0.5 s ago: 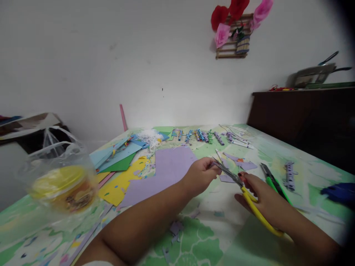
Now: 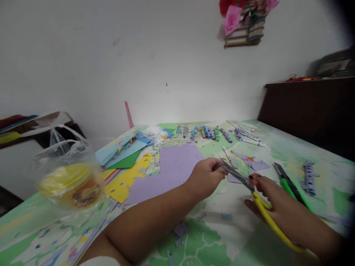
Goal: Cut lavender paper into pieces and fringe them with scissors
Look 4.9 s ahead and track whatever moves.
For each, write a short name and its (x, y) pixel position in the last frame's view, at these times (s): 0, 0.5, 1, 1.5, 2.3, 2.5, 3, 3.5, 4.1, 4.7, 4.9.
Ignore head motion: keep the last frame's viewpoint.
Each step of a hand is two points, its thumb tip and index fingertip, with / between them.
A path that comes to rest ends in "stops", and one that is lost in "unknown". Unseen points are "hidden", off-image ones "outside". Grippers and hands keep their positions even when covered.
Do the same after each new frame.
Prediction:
left hand: (225, 172)/(228, 173) (227, 174)/(230, 174) (226, 173)/(229, 173) (227, 172)/(229, 172) (222, 161)/(221, 162) (222, 162)/(220, 163) (224, 169)/(224, 171) (225, 168)/(224, 171) (228, 173)/(228, 174) (224, 173)/(226, 175) (224, 172)/(222, 174)
right hand: (245, 198)/(246, 182) (246, 197)/(247, 183) (247, 197)/(250, 185) (250, 198)/(253, 186) (249, 194)/(254, 181) (248, 195)/(251, 182) (250, 204)/(246, 186) (249, 203)/(248, 185) (250, 206)/(246, 189) (251, 205)/(248, 191) (253, 204)/(250, 188)

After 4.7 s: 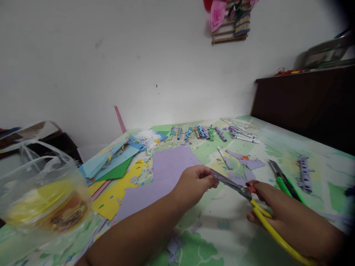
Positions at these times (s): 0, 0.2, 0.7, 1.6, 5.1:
scissors with yellow and red handles: (252, 199) (253, 198) (271, 180) (276, 175) (264, 184)
small lavender paper piece: (214, 176) (213, 176) (218, 183) hidden hidden
lavender paper sheet: (138, 200) (138, 200) (138, 200) (138, 200) (214, 223)
left hand: (216, 179)/(218, 182) (217, 177)/(214, 180) (221, 186)/(219, 184) (235, 145)/(225, 130) (211, 205)/(208, 199)
right hand: (247, 211)/(244, 194) (249, 209)/(246, 191) (254, 181)/(253, 182) (253, 172)/(251, 166) (239, 190)/(242, 186)

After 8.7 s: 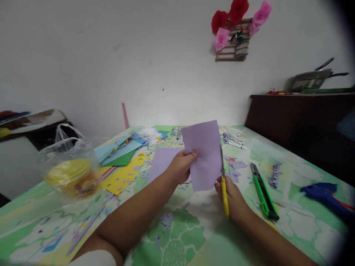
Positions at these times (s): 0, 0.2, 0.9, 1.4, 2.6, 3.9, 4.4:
lavender paper sheet: (203, 155) (203, 155) (205, 161) (205, 161) (206, 165) (207, 171) (207, 175)
left hand: (203, 150)/(202, 152) (202, 150)/(202, 152) (204, 155)/(203, 157) (204, 156)/(202, 158) (201, 161)/(203, 163) (204, 168)/(204, 170) (206, 170)/(204, 175)

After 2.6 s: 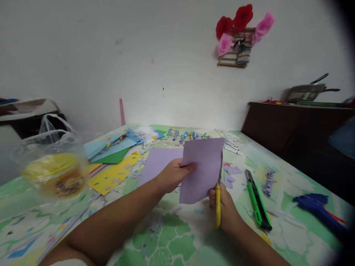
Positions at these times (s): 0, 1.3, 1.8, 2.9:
scissors with yellow and red handles: (219, 186) (220, 188) (220, 187) (228, 178)
lavender paper sheet: (201, 169) (202, 176) (202, 180) (199, 182)
left hand: (197, 165)/(198, 167) (199, 172)/(199, 175) (201, 175)/(199, 180) (201, 176)/(198, 177)
right hand: (208, 187)/(210, 192) (210, 189)/(211, 194) (209, 188)/(207, 187) (224, 176)/(211, 182)

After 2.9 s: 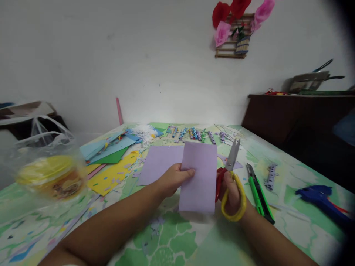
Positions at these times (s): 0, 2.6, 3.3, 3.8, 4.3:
scissors with yellow and red handles: (229, 173) hidden (240, 178) (233, 178) (213, 193)
lavender paper sheet: (199, 178) (203, 158) (203, 164) (182, 130) (200, 121)
left hand: (200, 172)/(198, 173) (208, 172)/(213, 178) (199, 170)/(203, 177) (180, 137)/(183, 134) (187, 126)/(190, 117)

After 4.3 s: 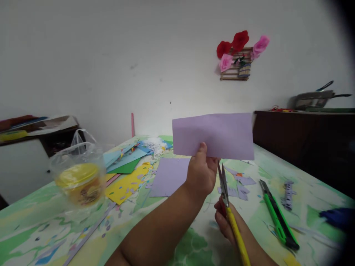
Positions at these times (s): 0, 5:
lavender paper sheet: (214, 136) (220, 160)
left hand: (203, 140)/(205, 133) (206, 155)/(205, 161)

